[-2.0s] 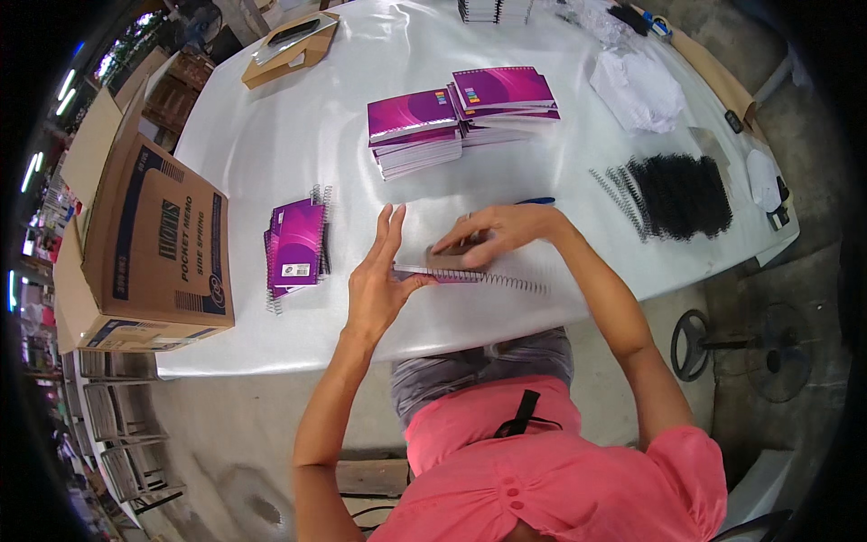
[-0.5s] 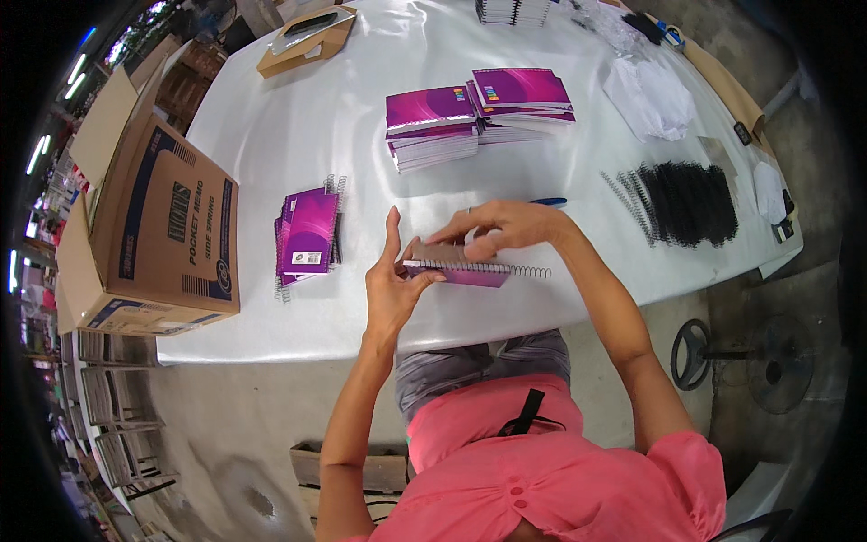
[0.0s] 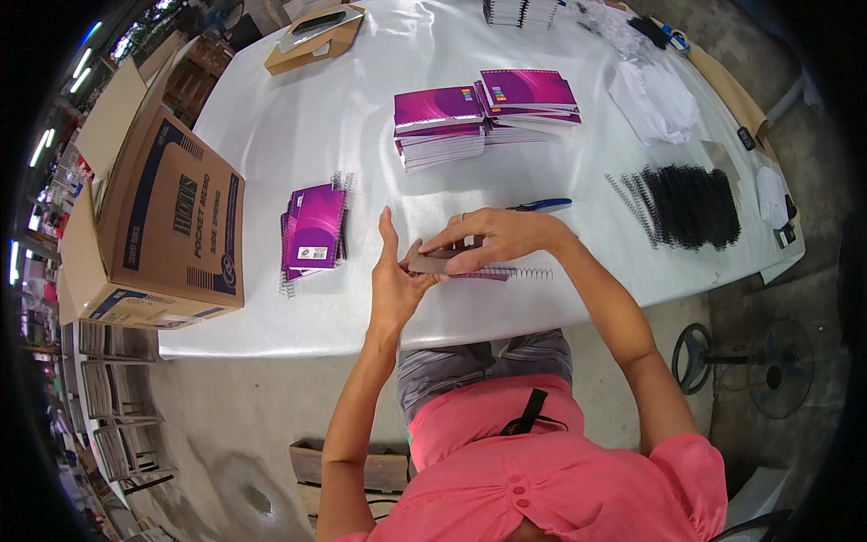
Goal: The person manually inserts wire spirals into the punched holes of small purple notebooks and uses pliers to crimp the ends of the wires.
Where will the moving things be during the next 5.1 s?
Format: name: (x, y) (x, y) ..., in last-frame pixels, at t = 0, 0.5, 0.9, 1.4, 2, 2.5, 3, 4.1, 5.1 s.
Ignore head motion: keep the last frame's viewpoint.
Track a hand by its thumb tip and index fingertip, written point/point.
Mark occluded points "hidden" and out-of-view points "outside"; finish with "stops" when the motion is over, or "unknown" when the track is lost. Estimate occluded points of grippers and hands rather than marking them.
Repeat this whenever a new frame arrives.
brown rubbing block: (436, 259) (466, 187) stops
blue-handled pliers: (540, 206) (540, 206) (540, 206) (540, 206) (483, 278) (474, 268) (505, 227) (533, 209) (533, 209)
small purple notebook: (463, 274) (444, 266) (438, 267) (454, 265) (434, 223) (437, 225) (379, 216) (309, 226) (309, 226)
small purple notebook: (438, 107) (438, 107) (438, 107) (438, 107) (438, 107) (438, 107) (438, 107) (418, 101) (470, 279)
black wire spiral: (488, 271) (483, 250) (482, 251) (466, 251) (441, 229) (439, 225) (395, 202) (333, 227) (333, 227)
left hand: (452, 274)/(381, 207) (426, 273)/(432, 236) (429, 271)/(430, 240) (439, 263)/(435, 228) (437, 258)/(412, 220) (444, 250)/(425, 217) (387, 244)/(369, 197) (418, 217)/(389, 167) (483, 277)/(488, 237)
right hand: (452, 265)/(429, 249) (437, 269)/(444, 244) (436, 266)/(434, 250) (466, 239)/(458, 219) (481, 303)/(484, 268) (474, 294)/(474, 256) (511, 240)/(508, 208) (427, 130)/(431, 121) (563, 209)/(563, 195)

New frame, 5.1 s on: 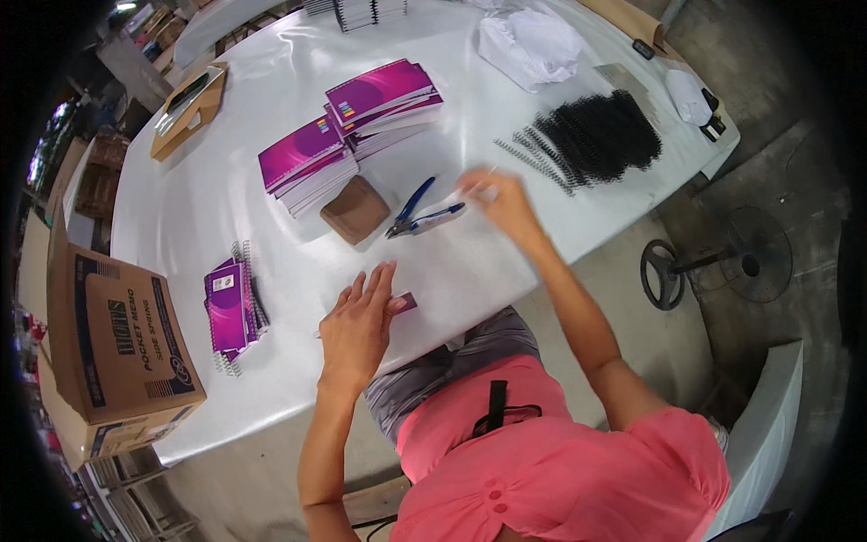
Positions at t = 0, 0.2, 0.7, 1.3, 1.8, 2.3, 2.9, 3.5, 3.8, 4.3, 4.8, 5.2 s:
brown rubbing block: (355, 210) (355, 210) (355, 210) (355, 210) (355, 210) (355, 210) (351, 220) (435, 188) (427, 284) (418, 302) (389, 310) (376, 305)
small purple notebook: (385, 310) (394, 312) (391, 311) (390, 311) (390, 311) (391, 311) (390, 328) (395, 320) (395, 323) (390, 324) (365, 327) (378, 324)
black wire spiral: (534, 164) (532, 158) (526, 160) (472, 248) (448, 262) (456, 273) (458, 306) (459, 297) (460, 304) (449, 307) (419, 308) (405, 314)
left hand: (398, 302)/(389, 262) (403, 307)/(391, 262) (400, 305)/(387, 266) (399, 304)/(384, 266) (400, 304)/(384, 262) (401, 306)/(386, 264) (405, 329)/(405, 275) (404, 327)/(385, 266) (411, 330)/(385, 262) (406, 331)/(372, 259) (389, 338)/(350, 262) (376, 333)/(311, 268)
right hand: (462, 201)/(457, 188) (521, 148)/(524, 138) (502, 145)/(497, 138) (435, 265)/(427, 255) (420, 285)/(410, 273) (421, 295)/(420, 285) (395, 237)/(385, 228) (440, 225)/(429, 192) (461, 305)/(413, 294) (439, 314)/(391, 302) (425, 306)/(373, 300) (395, 315)/(357, 302)

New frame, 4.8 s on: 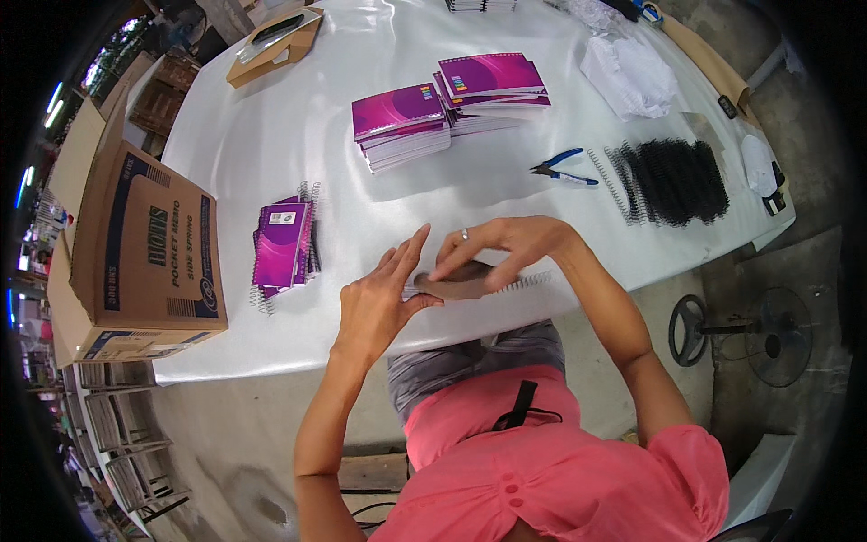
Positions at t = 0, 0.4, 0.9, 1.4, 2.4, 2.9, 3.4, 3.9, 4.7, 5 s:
brown rubbing block: (457, 282) (440, 274) (421, 276) (445, 225) (445, 225) (445, 225) (435, 229) (491, 168) (502, 178) (502, 178)
blue-handled pliers: (558, 168) (558, 168) (558, 168) (558, 167) (428, 282) (463, 248) (548, 195) stops
small purple notebook: (424, 293) (437, 293) (438, 292) (387, 261) (405, 226) (341, 195) (282, 242) stops
small purple notebook: (397, 110) (397, 110) (397, 110) (397, 110) (397, 110) (397, 110) (397, 110) (398, 119) (465, 261) (463, 274)
black wire spiral: (493, 287) (473, 289) (449, 286) (388, 244) (412, 225) (356, 208) (312, 236) stops
left hand: (440, 310)/(425, 225) (429, 302)/(380, 221) (427, 298)/(371, 224) (374, 265)/(374, 232) (395, 268)/(393, 218) (341, 249)/(341, 199) (401, 165)/(380, 103) (388, 148)/(403, 116) (459, 276)/(464, 231) (470, 278)/(482, 237)
right hand: (494, 287)/(439, 269) (457, 289)/(418, 267) (445, 282)/(406, 261) (565, 174)/(564, 146) (431, 301)/(431, 266) (457, 256)/(460, 241) (448, 226)/(442, 207) (465, 217)/(470, 182) (481, 249)/(479, 237) (603, 154)/(608, 148)

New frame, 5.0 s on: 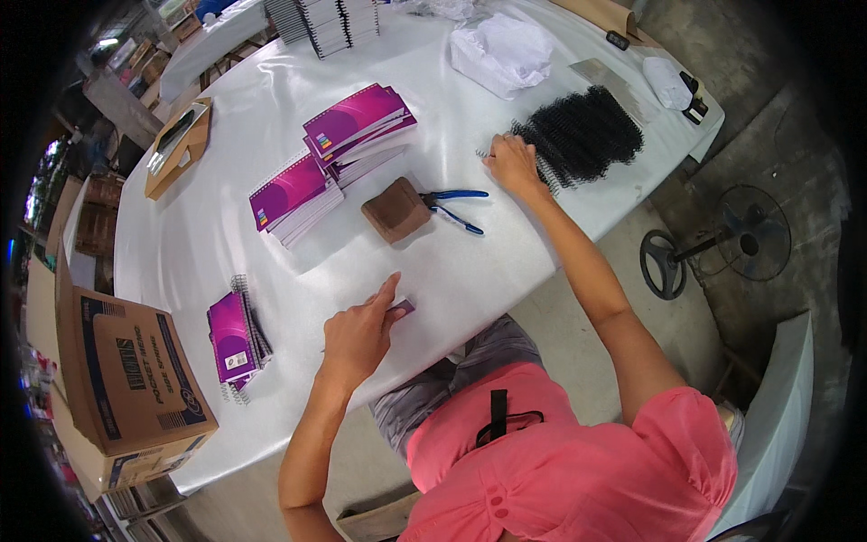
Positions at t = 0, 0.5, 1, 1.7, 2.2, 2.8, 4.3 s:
brown rubbing block: (397, 210) (397, 210) (397, 210) (397, 210) (397, 210) (397, 210) (376, 294)
small purple notebook: (387, 314) (378, 315) (382, 314) (380, 312) (380, 313) (378, 312) (367, 319)
black wire spiral: (504, 173) (500, 171) (499, 164) (479, 170) (427, 271) (428, 274) (417, 303)
left hand: (396, 315)/(394, 273) (387, 310)/(379, 271) (389, 315)/(381, 276) (393, 313)/(381, 276) (398, 310)/(383, 272) (397, 309)/(390, 268) (378, 325)/(342, 267)
right hand: (494, 141)/(497, 133) (482, 146)/(470, 140) (479, 132)/(471, 134) (467, 166)/(459, 173) (410, 287)/(396, 279) (410, 295)/(409, 280) (408, 297)/(368, 294)

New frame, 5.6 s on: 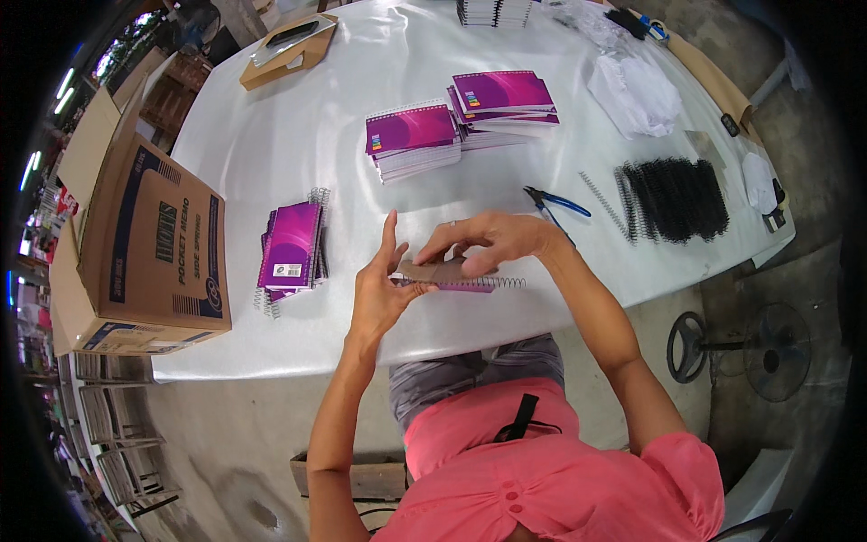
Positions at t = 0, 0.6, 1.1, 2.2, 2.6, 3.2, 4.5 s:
brown rubbing block: (439, 271) (463, 204) stops
blue-handled pliers: (550, 206) (550, 206) (547, 201) (513, 232) (543, 213) stops
small purple notebook: (448, 285) (445, 281) (405, 220) (391, 242) (296, 214) (286, 251) (284, 252)
black wire spiral: (463, 282) (449, 269) (416, 221) (401, 230) (274, 216) (298, 237) (309, 230)
left hand: (441, 290)/(392, 209) (427, 285)/(428, 246) (421, 257)/(400, 208) (405, 261)/(384, 214) (239, 224)/(256, 185) (273, 256)/(274, 247) (259, 272)/(233, 248)
right hand: (453, 276)/(422, 257) (452, 260)/(450, 230) (542, 208)/(549, 184) (503, 249)/(503, 231) (322, 234)/(304, 205) (294, 222)/(321, 201) (416, 160)/(406, 131)

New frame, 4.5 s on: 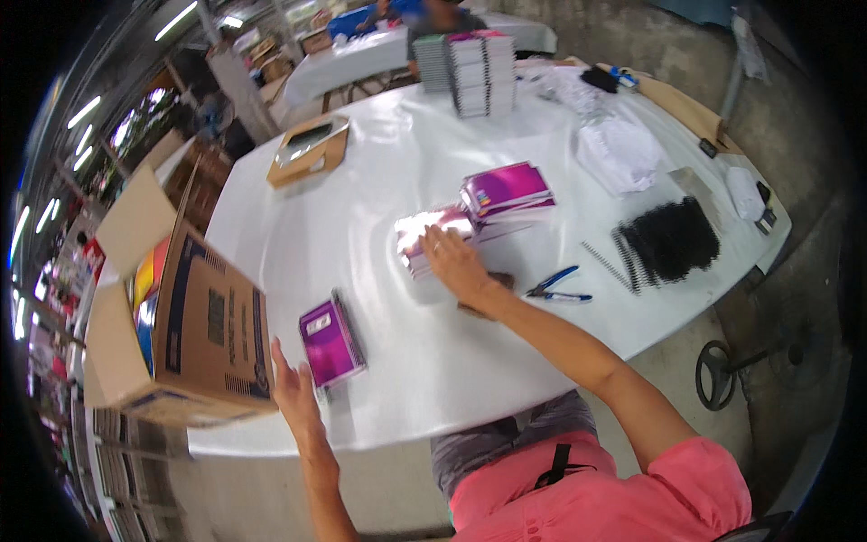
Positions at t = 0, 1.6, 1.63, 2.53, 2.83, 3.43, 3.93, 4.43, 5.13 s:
small purple notebook: (433, 230) (506, 315) (511, 317) (489, 353) (508, 347) (496, 354) stops
black wire spiral: (608, 267) (608, 267) (608, 267) (608, 267) (608, 267) (608, 267) (619, 246) (592, 276) (592, 276)
black wire spiral: hidden hidden hidden (620, 260) (620, 260) (620, 260) (620, 260) (612, 260) (550, 327)
left hand: (305, 362)/(278, 340) (393, 237)/(358, 232) (404, 245)/(360, 232) (399, 263)/(418, 230) (440, 273)/(410, 229) (502, 356)/(492, 307) (503, 360)/(492, 312) (500, 356)/(492, 322) (498, 352)/(491, 316)
right hand: (434, 258)/(423, 233) (519, 307)/(523, 296) (526, 313)/(530, 301) (502, 352)/(502, 341) (520, 347)/(521, 335) (515, 333)/(508, 317) (623, 212)/(614, 213) (603, 246)/(610, 242) (519, 342)/(513, 329)

